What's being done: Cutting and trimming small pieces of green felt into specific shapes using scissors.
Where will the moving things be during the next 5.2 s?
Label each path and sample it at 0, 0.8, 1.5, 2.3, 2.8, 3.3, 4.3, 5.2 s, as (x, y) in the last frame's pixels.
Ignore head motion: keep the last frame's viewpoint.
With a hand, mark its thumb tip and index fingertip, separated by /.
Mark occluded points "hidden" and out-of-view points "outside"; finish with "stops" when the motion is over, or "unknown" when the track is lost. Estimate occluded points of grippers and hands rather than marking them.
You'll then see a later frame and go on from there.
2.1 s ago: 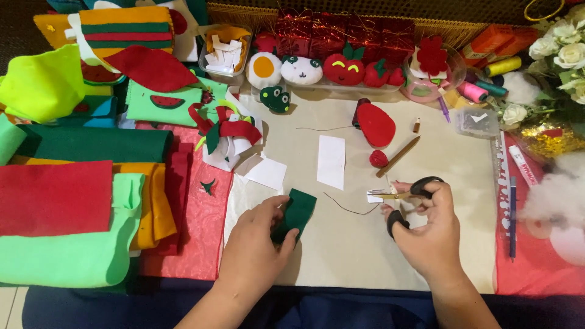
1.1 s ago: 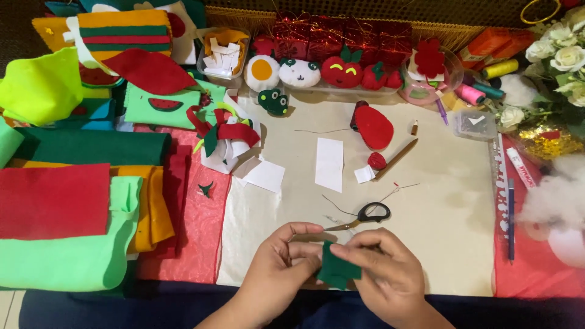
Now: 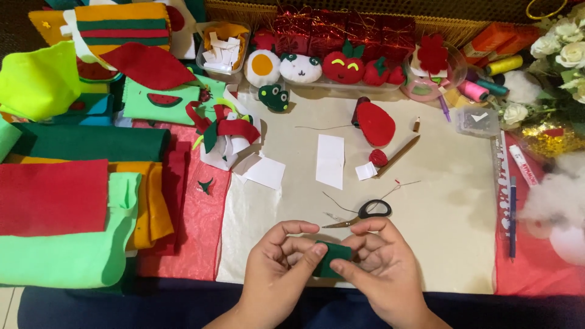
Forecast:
left hand: (320, 248)/(316, 230) (332, 256)/(336, 247) (329, 257)/(328, 251) (322, 260)/(330, 263) (335, 262)/(325, 247) (332, 260)/(328, 243) (328, 267)/(321, 256) (326, 261)/(316, 248)
right hand: (334, 263)/(352, 234) (336, 268)/(347, 236) (345, 256)/(353, 249) (347, 263)/(350, 268) (354, 264)/(347, 275) (345, 263)/(372, 260) (340, 269)/(349, 248) (343, 274)/(331, 265)

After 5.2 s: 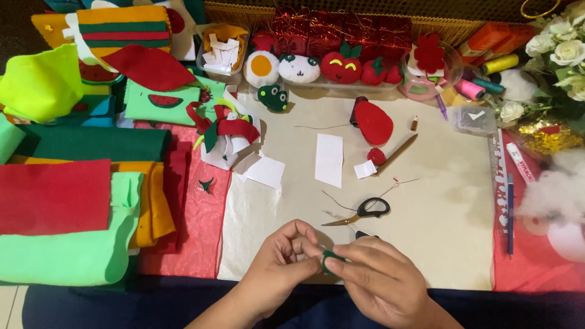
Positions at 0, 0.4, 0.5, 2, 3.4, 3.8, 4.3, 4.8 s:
left hand: (325, 258)/(315, 246) (329, 265)/(322, 245) (330, 263)/(320, 246) (330, 263)/(329, 242) (327, 252)/(321, 266) (328, 253)/(318, 271) (331, 261)/(319, 266) (328, 254)/(327, 247)
right hand: (341, 270)/(329, 262) (353, 267)/(335, 262) (355, 263)/(335, 264) (351, 268)/(341, 265) (348, 248)/(351, 254) (352, 248)/(356, 263) (342, 258)/(350, 262) (343, 250)/(359, 256)

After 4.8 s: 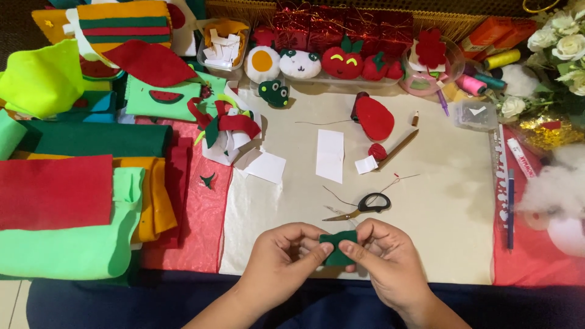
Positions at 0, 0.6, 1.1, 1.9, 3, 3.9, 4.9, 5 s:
black-handled scissors: (355, 214) (355, 214) (355, 214) (355, 214) (355, 214) (355, 214) (357, 241) (357, 241)
dark green felt piece: (337, 249) (346, 264) (343, 268) (342, 261) (343, 247) (327, 240) (306, 214) (306, 214)
left hand: (329, 248)/(328, 241) (329, 261)/(340, 257) (322, 266)/(338, 265) (333, 267)/(335, 236) (330, 258)/(340, 252) (326, 244)/(324, 222) (309, 229)/(308, 207) (311, 230)/(312, 207)
right hand: (344, 244)/(360, 250) (352, 257)/(350, 260) (364, 266)/(350, 274) (345, 265)/(380, 267) (346, 251)/(377, 249) (358, 236)/(360, 225) (364, 263)/(379, 226) (364, 265)/(379, 229)

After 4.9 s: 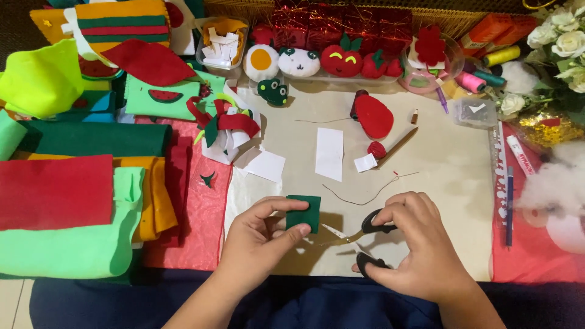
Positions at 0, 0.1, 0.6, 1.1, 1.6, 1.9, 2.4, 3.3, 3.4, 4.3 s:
black-handled scissors: (355, 240) (355, 240) (353, 246) (360, 248) (360, 252) (356, 254) (362, 251) (359, 257) (359, 257) (358, 209)
dark green felt piece: (303, 214) (304, 214) (316, 224) (317, 224) (323, 229) (323, 230) (326, 231) (332, 238) (331, 238) (264, 183)
left hand: (307, 229)/(306, 207) (309, 230)/(310, 207) (301, 235)/(320, 216) (305, 235)/(320, 216) (309, 244)/(328, 224) (310, 244)/(328, 225) (310, 238)/(328, 223) (311, 240)/(333, 227) (312, 241)/(334, 226) (267, 195)/(258, 169)
right hand: (362, 262)/(377, 226) (362, 263)/(377, 228) (365, 269)/(374, 234) (378, 274)/(385, 238) (379, 277)/(383, 240) (374, 278)/(378, 242) (387, 261)/(395, 247) (374, 268)/(389, 256) (372, 266)/(387, 256) (365, 232)/(372, 184)

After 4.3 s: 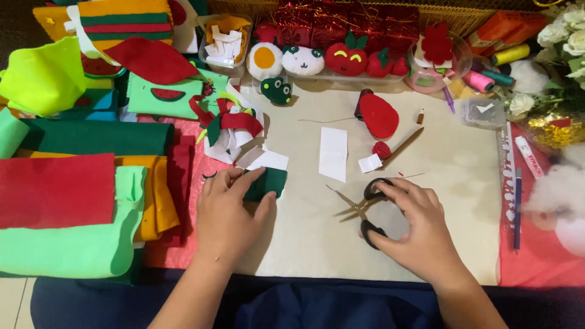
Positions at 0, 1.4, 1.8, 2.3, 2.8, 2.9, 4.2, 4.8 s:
dark green felt piece: (266, 184) (324, 234) (328, 234) (328, 236) (330, 238) (333, 240) outside hidden
left hand: (270, 196)/(260, 169) (336, 255)/(334, 219) (329, 246)/(332, 230) (325, 240)/(329, 238) (325, 238)/(325, 233) (323, 236)/(325, 234) outside unknown
right hand: (368, 233)/(376, 185) (337, 250)/(336, 242) (340, 245)/(360, 230) (335, 246)/(342, 243) (340, 247)/(345, 245) (341, 250)/(349, 249) unknown

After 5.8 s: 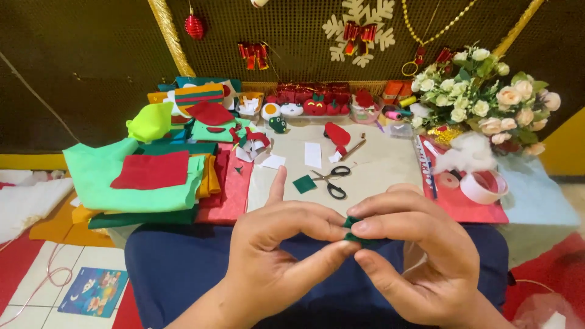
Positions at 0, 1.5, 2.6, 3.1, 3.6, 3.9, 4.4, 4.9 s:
left hand: (350, 248)/(338, 243) (344, 231)/(329, 205) (355, 234)/(351, 196) (357, 237)/(348, 200) (354, 228)/(350, 196) (341, 247)/(348, 193) (349, 227)/(342, 191) (353, 230)/(350, 199)
right hand: (362, 251)/(361, 228) (359, 232)/(362, 229) (370, 255)/(367, 243) (369, 254)/(364, 242) (370, 231)/(368, 224) (367, 233)/(378, 225) (364, 231)/(367, 221) (369, 227)/(370, 226)

